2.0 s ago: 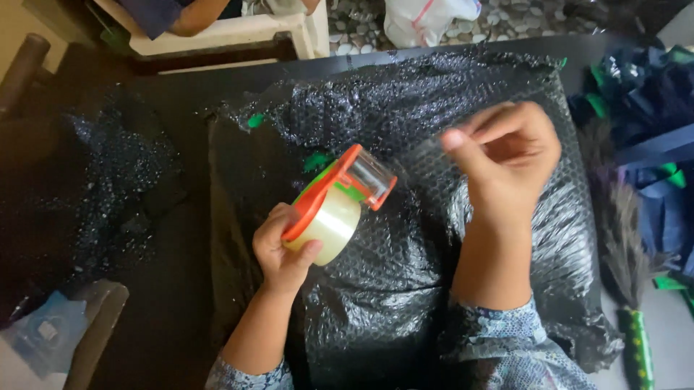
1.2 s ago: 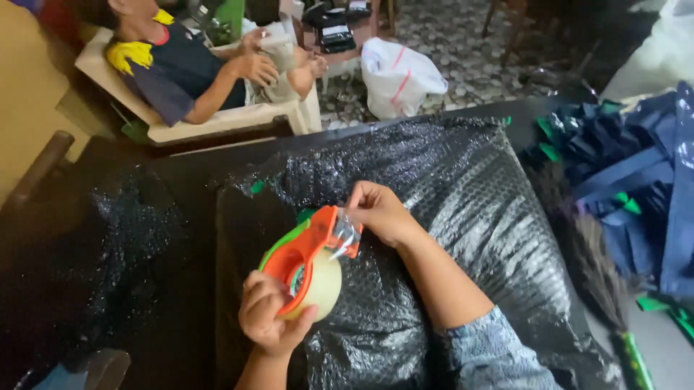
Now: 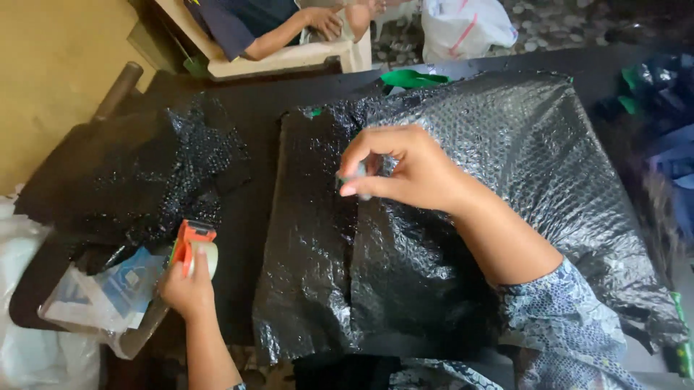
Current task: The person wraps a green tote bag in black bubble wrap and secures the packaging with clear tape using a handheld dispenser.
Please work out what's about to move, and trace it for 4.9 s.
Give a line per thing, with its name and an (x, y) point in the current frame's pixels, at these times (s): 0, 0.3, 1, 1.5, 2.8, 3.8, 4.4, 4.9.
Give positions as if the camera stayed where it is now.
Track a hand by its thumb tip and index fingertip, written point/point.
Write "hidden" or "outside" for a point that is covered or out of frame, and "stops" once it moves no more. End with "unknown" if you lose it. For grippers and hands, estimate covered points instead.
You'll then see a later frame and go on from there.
green tote bag in black bubble wrap: (445, 222) (445, 222) (445, 222) (442, 212) (446, 216) (443, 201) (453, 207) (450, 205)
strip of clear tape: (356, 182) (336, 206) (415, 265) (513, 100) (353, 54) hidden (365, 97) (377, 94)
left hand: (202, 250)/(190, 260) (233, 254)/(201, 232) (359, 299)/(352, 256) (387, 242)/(382, 202) (372, 264)/(378, 226) (360, 211)/(355, 167) (349, 196)/(356, 173) (360, 126)/(354, 126)
right hand: (337, 183)/(344, 176) (352, 197)/(355, 186) (435, 267)/(440, 261) (470, 194)/(549, 103) (343, 102)/(363, 44) (362, 129)/(386, 119) (358, 163)/(374, 106) (358, 166)/(384, 103)

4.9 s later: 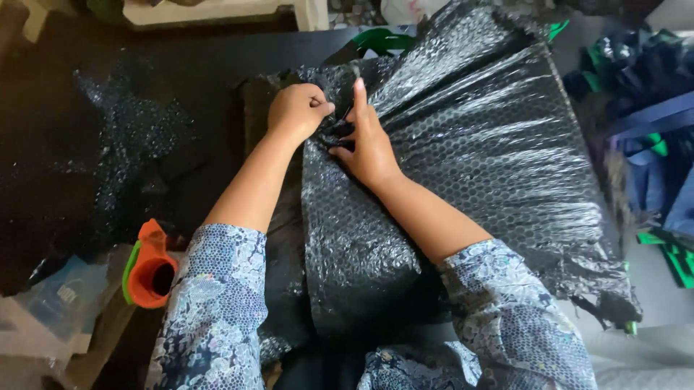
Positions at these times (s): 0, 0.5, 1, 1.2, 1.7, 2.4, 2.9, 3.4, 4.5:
green tote bag in black bubble wrap: (423, 184) (432, 184) (421, 190) (433, 197) (427, 187) (411, 175) (409, 182) (404, 189) (408, 194)
strip of clear tape: (355, 70) (347, 85) (364, 72) (353, 63) (334, 73) (340, 65) hidden hidden (323, 111)
left hand: (333, 106)/(326, 106) (257, 12)/(261, 18) (302, 185)/(313, 156) (315, 179)/(324, 165) (308, 146)/(300, 113) (316, 155)/(324, 135) (316, 150)/(326, 129) (311, 151)/(322, 129) (313, 155)/(321, 135)
right hand: (334, 153)/(364, 82) (336, 146)/(365, 84) (339, 138)/(384, 76) (331, 140)/(372, 76) (331, 147)/(356, 77) (343, 115)/(362, 71) unknown

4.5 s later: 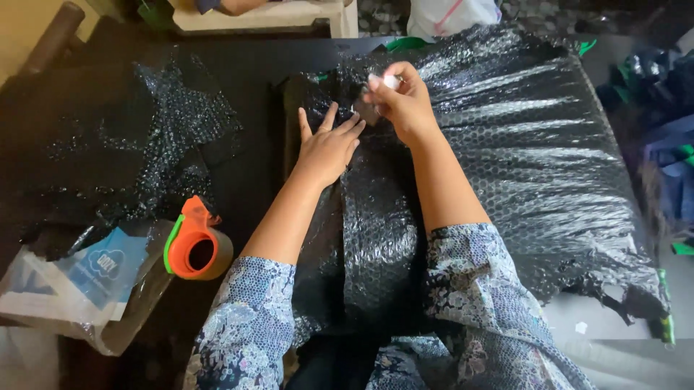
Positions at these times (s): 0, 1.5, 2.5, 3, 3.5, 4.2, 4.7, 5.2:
strip of clear tape: (374, 95) (361, 113) (357, 119) (351, 120) (351, 120) (341, 120) (357, 124) (376, 129)
left hand: (358, 140)/(365, 123) (354, 145)/(348, 112) (356, 143)/(339, 130) (357, 141)/(340, 127) (357, 142)/(346, 126) (349, 142)/(342, 113) (342, 148)/(345, 118) (358, 137)/(348, 129)
right hand: (371, 81)/(387, 81) (358, 117)/(380, 94) (370, 119)/(378, 109) (362, 115)/(362, 114) (365, 134)/(355, 128) (352, 144)/(337, 126) (348, 149)/(341, 129) (359, 140)/(362, 120)

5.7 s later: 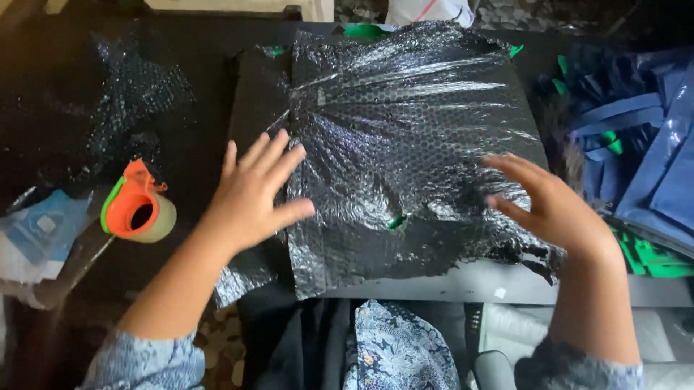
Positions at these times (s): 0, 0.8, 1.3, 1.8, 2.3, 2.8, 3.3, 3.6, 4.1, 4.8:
green tote bag in black bubble wrap: (385, 157) (385, 157) (382, 165) (387, 162) (409, 153) (415, 130) (431, 113) (428, 123) (435, 127) (433, 137)
left hand: (313, 205)/(305, 150) (260, 201)/(229, 163) (348, 298)/(320, 244) (281, 180)/(270, 152) (421, 324)/(440, 255) (290, 103)/(296, 79) (303, 188)/(290, 112) (298, 204)/(281, 141) (293, 204)/(272, 170) (292, 195)/(279, 191)
right hand: (487, 204)/(479, 161) (453, 253)/(471, 220) (464, 183)/(486, 152) (406, 306)/(406, 257) (556, 192)/(573, 165) (474, 259)/(457, 242) (535, 220)/(563, 173) (554, 209)/(573, 162) (366, 264)/(351, 236) (326, 207)/(314, 192)

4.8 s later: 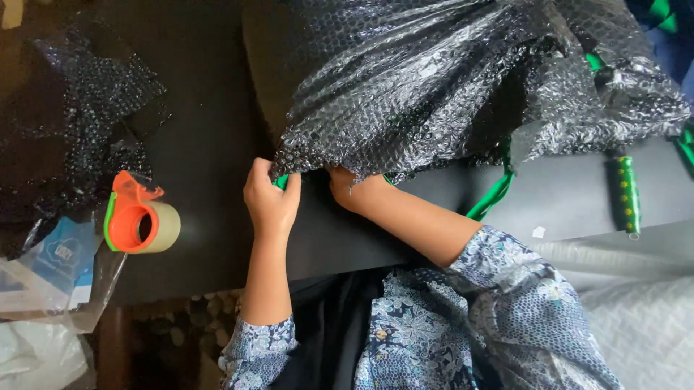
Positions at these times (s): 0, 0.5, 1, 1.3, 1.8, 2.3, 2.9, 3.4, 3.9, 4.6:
green tote bag in black bubble wrap: (439, 70) (440, 59) (427, 40) (441, 35) (446, 45) (455, 43) (432, 55) (429, 55) (426, 56) (423, 45)
left hand: (294, 174)/(279, 173) (295, 172)/(280, 173) (249, 163)/(236, 163) (318, 145)/(292, 110) (384, 158)/(389, 156) (437, 143)/(461, 122) (445, 150)/(486, 132) (443, 155)/(477, 138) (395, 181)/(394, 156) (320, 182)/(321, 169)
right hand: (333, 179)/(317, 165) (303, 171)/(310, 166) (393, 234)/(374, 207) (536, 132)/(552, 82) (580, 121)/(563, 123) (523, 168)/(532, 145) (493, 167)/(501, 158) (518, 199)/(514, 174) (439, 188)/(442, 157) (486, 167)/(488, 159)

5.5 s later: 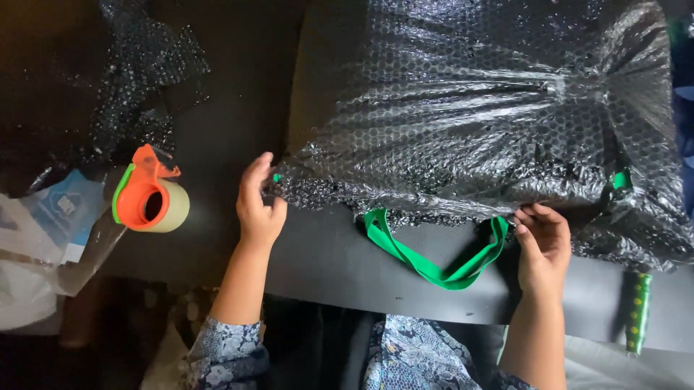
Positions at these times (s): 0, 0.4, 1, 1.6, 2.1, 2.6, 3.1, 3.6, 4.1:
left hand: (273, 194)/(275, 166) (276, 167)/(290, 155) (284, 160)/(284, 159) (297, 174)/(320, 159) (308, 164)/(328, 153) (315, 157)/(322, 157) (307, 168)/(327, 158) (310, 169)/(327, 156) (305, 178)/(327, 154)
right hand: (522, 226)/(537, 210) (509, 226)/(532, 207) (504, 206)/(534, 181) (572, 226)/(586, 205) (579, 188)/(586, 171) (577, 199)/(593, 182) (593, 113)/(592, 79) (571, 119)/(589, 85) (602, 195)/(605, 189)

